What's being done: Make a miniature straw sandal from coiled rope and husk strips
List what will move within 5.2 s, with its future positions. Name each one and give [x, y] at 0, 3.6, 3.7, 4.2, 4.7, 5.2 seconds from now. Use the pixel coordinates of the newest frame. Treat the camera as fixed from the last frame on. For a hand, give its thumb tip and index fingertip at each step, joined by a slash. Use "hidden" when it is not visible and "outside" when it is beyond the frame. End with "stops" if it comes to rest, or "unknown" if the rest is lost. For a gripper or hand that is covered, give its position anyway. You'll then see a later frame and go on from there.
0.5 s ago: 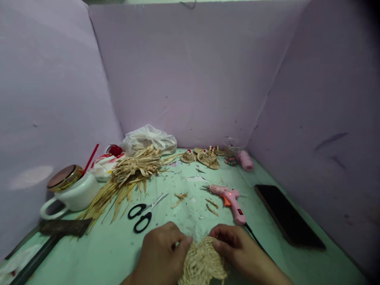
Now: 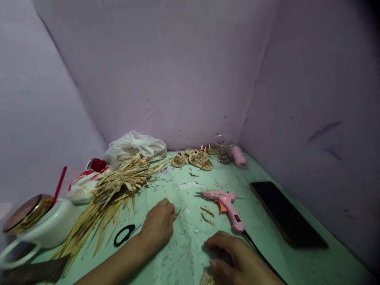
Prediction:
coiled straw sandal sole: [208, 278] hidden outside stops
black-handled scissors: [131, 232] [130, 213] [127, 217] [123, 222] stops
pink hot glue gun: [223, 203] hidden [230, 194] [223, 190] stops
small tuft of husk scraps: [177, 212] hidden hidden outside stops
left hand: [173, 215]/[174, 216] [123, 225]/[125, 223] [122, 224]/[123, 220] [140, 236]/[137, 243] [188, 230]/[192, 231] [179, 210]/[178, 218]

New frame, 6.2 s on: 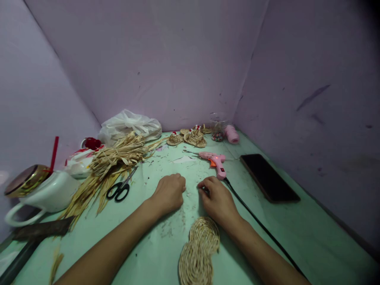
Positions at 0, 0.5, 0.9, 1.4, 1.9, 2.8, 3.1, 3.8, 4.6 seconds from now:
coiled straw sandal sole: [199, 252] [199, 252] [203, 253] [174, 218] [191, 214] [209, 208] [213, 204] [208, 211] [200, 207]
black-handled scissors: [122, 186] [122, 186] [122, 186] [122, 186] [126, 177] [138, 199] [168, 213] [174, 213] [135, 191]
left hand: [183, 187]/[183, 190] [140, 208]/[143, 194] outside/[197, 225] [165, 217]/[172, 199] [127, 186]/[129, 183] [140, 193]/[143, 183] [170, 232]/[174, 206] [164, 229]/[176, 204] [129, 200]/[132, 188]
right hand: [203, 190]/[198, 189] [214, 197]/[208, 195] [218, 234]/[212, 228] [188, 206]/[182, 197] [194, 196]/[190, 194] [198, 189]/[196, 182] [203, 185]/[202, 180] [199, 190]/[198, 178] [198, 190]/[198, 176]

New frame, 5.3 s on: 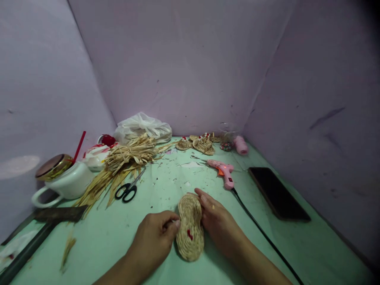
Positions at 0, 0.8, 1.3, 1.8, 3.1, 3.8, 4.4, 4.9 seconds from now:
coiled straw sandal sole: [190, 226] [192, 231] [192, 231] [188, 225] [183, 216] [183, 216] [183, 216] [207, 205]
left hand: [180, 222]/[184, 223] [169, 210]/[165, 224] unknown
right hand: [201, 195]/[192, 189] [240, 184]/[231, 189] [235, 183]/[226, 191] [229, 185]/[221, 192] [211, 195]/[207, 190] [176, 269]/[172, 230] [189, 249]/[181, 227] [231, 233]/[212, 213]

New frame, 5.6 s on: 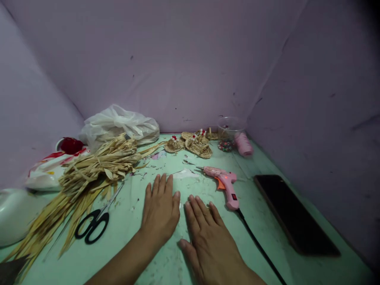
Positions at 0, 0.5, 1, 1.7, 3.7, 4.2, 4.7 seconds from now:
coiled straw sandal sole: [203, 252] [203, 252] [203, 252] [204, 257] hidden hidden [182, 234]
tied bundle of dried husks: [101, 165] [101, 165] [101, 165] [101, 165] [108, 153] [84, 107] [72, 109]
left hand: [177, 193]/[171, 177] [174, 200]/[180, 197] [187, 275]/[187, 253] outside/[190, 246] [96, 163]/[96, 142] [88, 120]/[71, 107] [99, 126]/[91, 125]
right hand: [181, 241]/[182, 205] [235, 237]/[225, 218] [227, 224]/[210, 203] [225, 233]/[215, 203] [205, 168]/[209, 168] unknown

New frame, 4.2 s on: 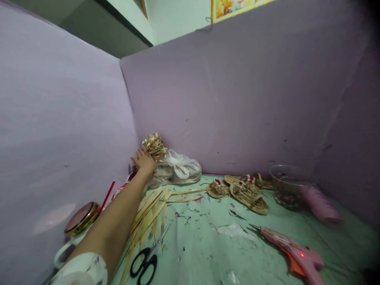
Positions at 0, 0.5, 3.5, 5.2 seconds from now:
pink hot glue gun: [295, 253] [301, 261] [321, 241] [321, 241]
left hand: [154, 160]/[147, 150] [165, 168]/[159, 165] [151, 222]/[154, 219] unknown

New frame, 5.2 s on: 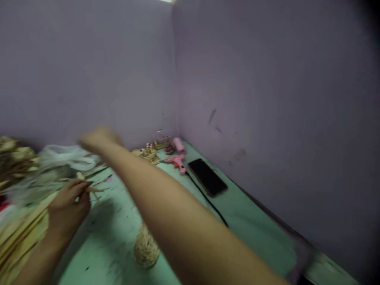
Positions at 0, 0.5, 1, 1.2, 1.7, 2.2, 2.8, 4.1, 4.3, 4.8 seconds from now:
coiled straw sandal sole: [146, 244] [135, 233] [136, 227] [136, 228] [136, 228] [143, 230] [143, 230] [142, 231] [143, 227] [134, 219]
long flat husk strips: hidden [82, 193] [95, 199] [96, 200] [97, 199] [94, 201] [93, 199] [95, 202] [92, 200] [92, 200]
right hand: [77, 137]/[88, 145] [127, 259]/[143, 231] [138, 236]/[143, 225] [144, 234]/[143, 228] [139, 237]/[145, 222] [161, 192]/[162, 200] [158, 210]/[158, 215] [163, 213]/[158, 204] [165, 208]/[158, 202] [160, 200]/[158, 192]

